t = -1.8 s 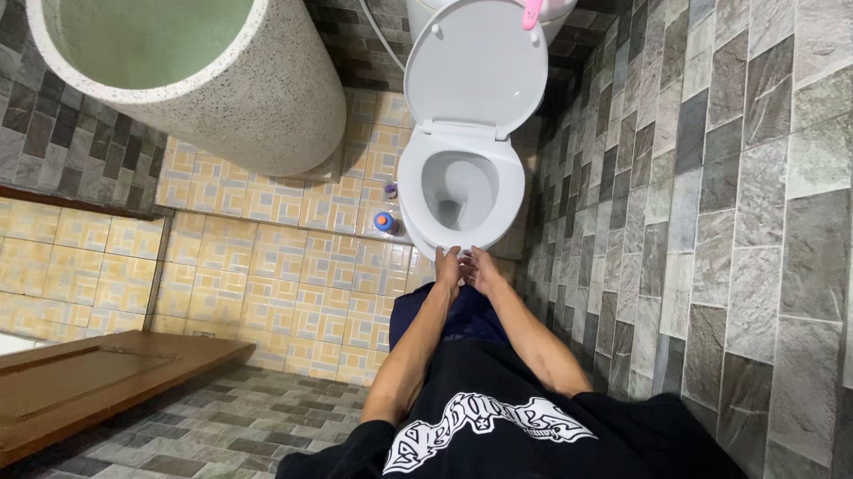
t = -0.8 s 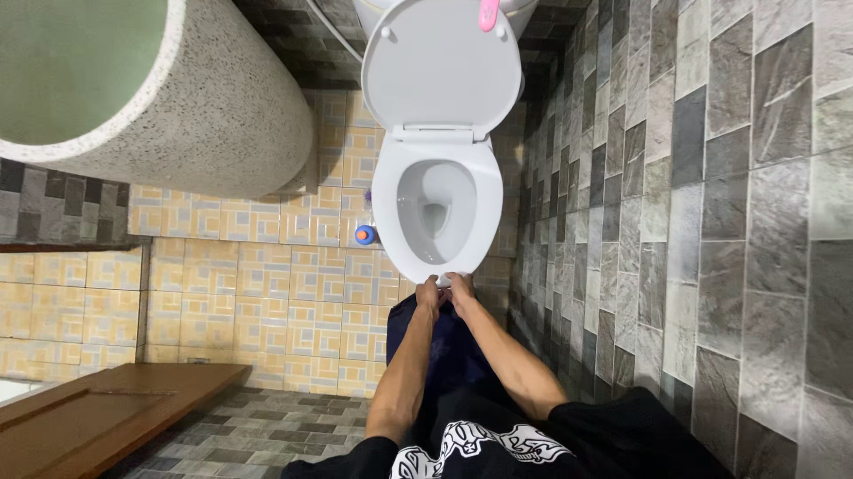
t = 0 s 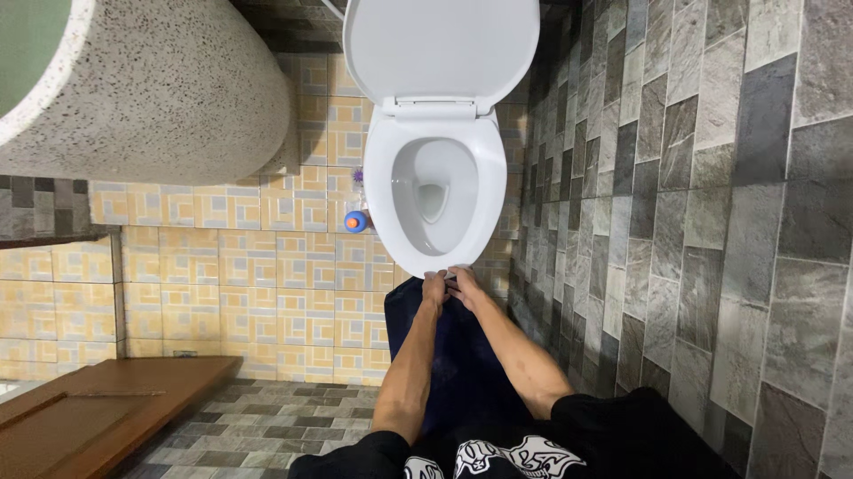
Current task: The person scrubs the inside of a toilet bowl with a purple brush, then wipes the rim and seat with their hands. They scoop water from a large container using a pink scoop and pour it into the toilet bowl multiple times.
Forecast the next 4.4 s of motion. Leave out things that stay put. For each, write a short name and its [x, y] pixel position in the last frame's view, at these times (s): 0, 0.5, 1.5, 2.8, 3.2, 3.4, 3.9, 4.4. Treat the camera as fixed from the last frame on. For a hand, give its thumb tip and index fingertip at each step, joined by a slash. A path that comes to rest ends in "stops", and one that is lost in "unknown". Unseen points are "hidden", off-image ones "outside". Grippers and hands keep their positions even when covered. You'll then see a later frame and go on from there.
white toilet seat: [436, 196] [439, 195] [440, 170] stops
left hand: [445, 267]/[441, 268] [452, 263]/[436, 270] [467, 238]/[463, 222] [475, 175]/[482, 179] [470, 221]/[465, 212] [447, 235]/[436, 219] [444, 238]/[431, 221] [407, 212]/[392, 196]
right hand: [448, 264]/[447, 262] [454, 263]/[451, 263] [463, 223]/[476, 200] [475, 160]/[486, 131] [466, 194]/[476, 169] [466, 208]/[473, 185] [446, 233]/[451, 216] [423, 249]/[422, 226]

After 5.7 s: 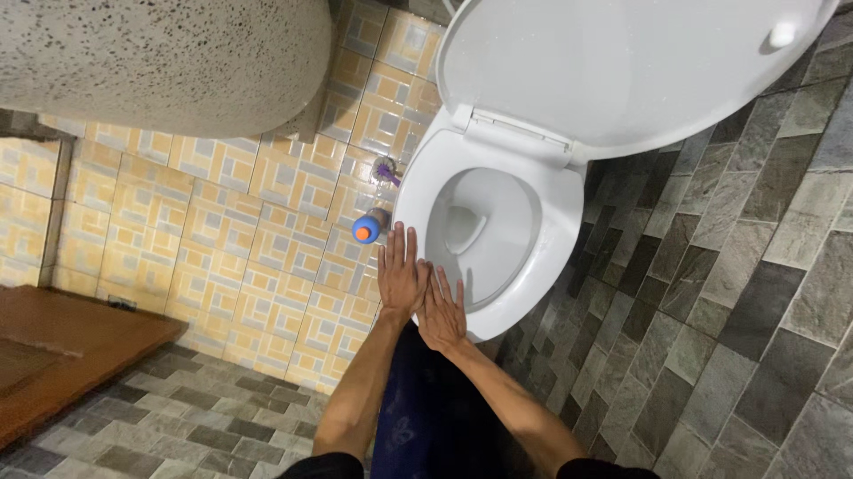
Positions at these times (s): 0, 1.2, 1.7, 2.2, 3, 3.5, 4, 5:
left hand: [421, 262]/[408, 231] [484, 294]/[476, 280] [492, 296]/[484, 282] [501, 295]/[491, 275] [516, 275]/[510, 250] [499, 285]/[489, 275] [543, 253]/[537, 240] [747, 111]/[730, 70]
right hand: [415, 302]/[425, 268] [490, 283]/[494, 263] [493, 285]/[501, 266] [511, 282]/[535, 257] [517, 241]/[548, 201] [505, 250]/[536, 216] [540, 231]/[529, 223] [827, 65]/[814, 16]

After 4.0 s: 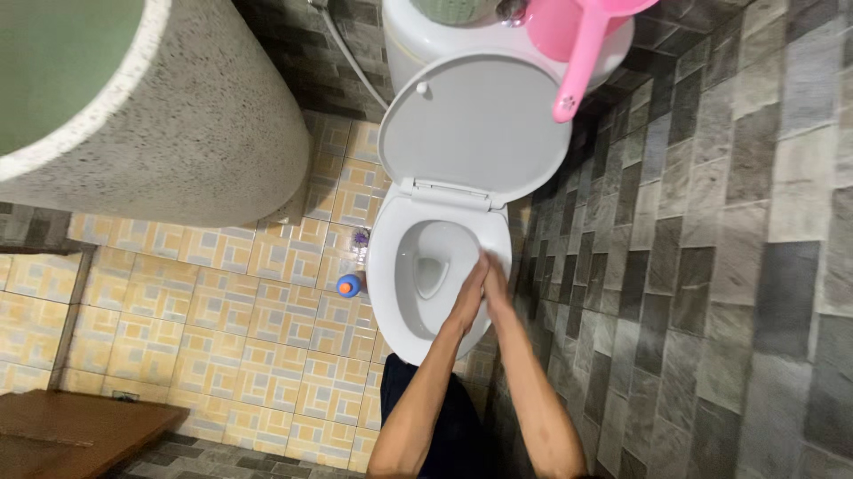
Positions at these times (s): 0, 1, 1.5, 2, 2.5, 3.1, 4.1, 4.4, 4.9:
pink plastic water scoop: [584, 24] [577, 22] [542, 133] [354, 176] [84, 117] outside [51, 65] outside [105, 47]
left hand: [481, 261]/[483, 257] [517, 159]/[518, 141] [486, 260]/[498, 247] [364, 278]/[382, 267] [131, 252]/[166, 224] outside outside/[11, 116] outside/[19, 105] [95, 116]/[136, 102]
right hand: [487, 252]/[482, 250] [543, 136]/[540, 115] [512, 253]/[505, 229] [384, 272]/[374, 272] [85, 251]/[101, 240] outside [5, 77]/[48, 96] outside/[14, 102] [125, 129]/[129, 151]

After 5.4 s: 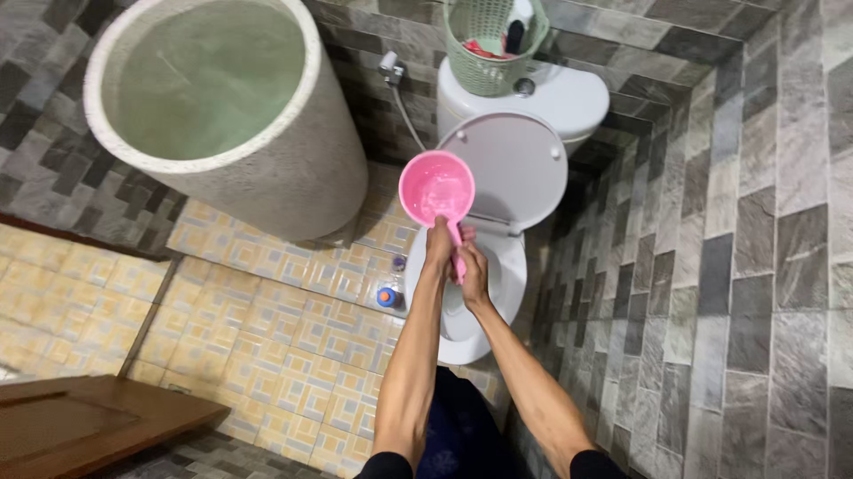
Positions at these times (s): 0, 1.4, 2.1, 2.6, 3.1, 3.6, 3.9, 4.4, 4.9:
pink plastic water scoop: [437, 193] [449, 238] [462, 259] [468, 241] [469, 251] [470, 260] [468, 264] [462, 273] [474, 245]
left hand: [441, 218]/[462, 222] [446, 264]/[460, 267] [441, 271]/[436, 245] [444, 261]/[444, 237] [449, 237]/[452, 215] [438, 262]/[438, 236] [439, 256]/[438, 231] [444, 283]/[416, 263] [440, 265]/[426, 241]
right hand: [461, 247]/[452, 249] [451, 258]/[453, 261] [454, 283]/[462, 292] [464, 262]/[464, 272] [460, 272]/[461, 271] [466, 287]/[469, 282] [462, 294]/[470, 285] [460, 303]/[468, 292] [473, 260]/[469, 265]

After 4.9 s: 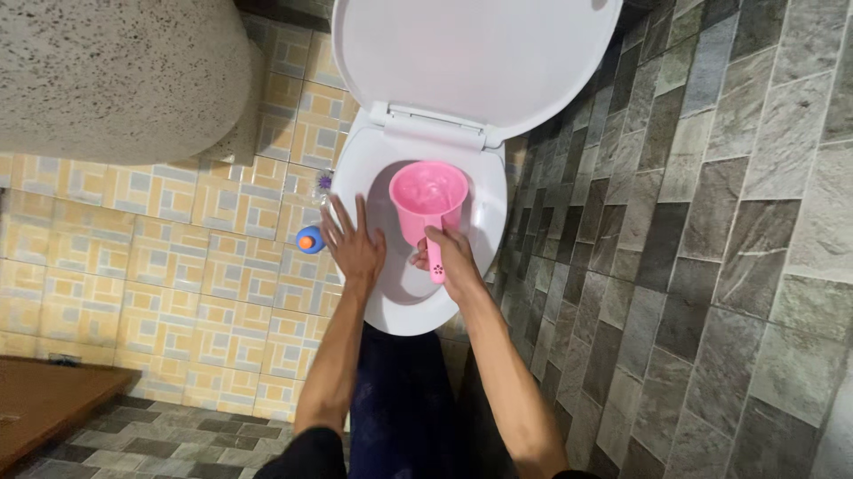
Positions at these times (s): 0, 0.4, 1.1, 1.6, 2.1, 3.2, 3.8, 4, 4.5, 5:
pink plastic water scoop: [429, 204] [431, 230] [492, 217] [487, 219] [494, 264] [499, 293] [453, 309] [440, 311] [403, 258] [456, 236]
left hand: [379, 229]/[354, 194] [395, 205]/[366, 169] [486, 193]/[503, 163] [466, 194]/[466, 158] [492, 230]/[501, 200] [482, 279]/[461, 237] [417, 310]/[405, 310] [409, 302]/[393, 306] [380, 237]/[395, 235] [426, 270]/[431, 253]
right hand: [428, 230]/[422, 236] [441, 249]/[436, 251] [485, 250]/[481, 248] [484, 243]/[483, 247] [484, 298]/[483, 298] [467, 354]/[478, 329] [430, 389]/[435, 356] [422, 390]/[426, 357] [386, 352]/[390, 318] [436, 313]/[436, 294]

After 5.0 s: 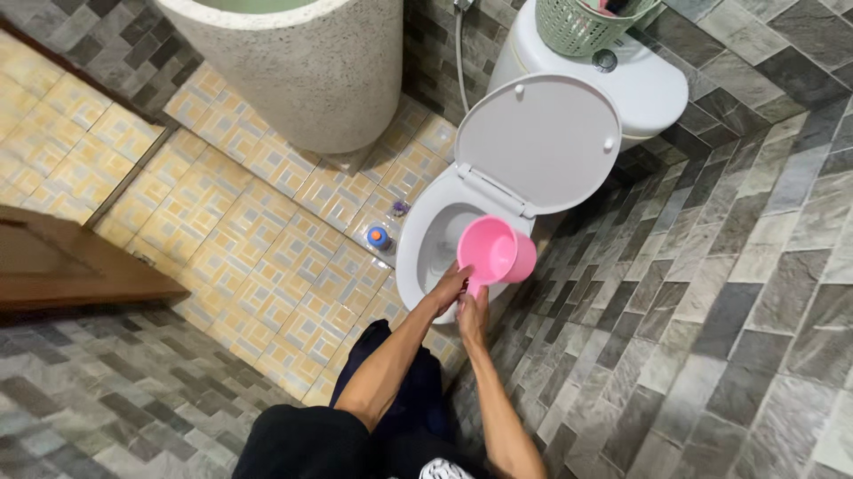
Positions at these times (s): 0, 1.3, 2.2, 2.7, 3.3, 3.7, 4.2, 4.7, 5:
pink plastic water scoop: [494, 254] [424, 196] [317, 22] outside outside outside outside outside outside
left hand: [469, 267]/[473, 261] [410, 224]/[415, 242] [313, 72]/[330, 89] outside outside outside outside outside outside
right hand: [465, 295]/[468, 285] [412, 240]/[404, 233] [324, 91]/[319, 98] outside outside outside outside outside outside

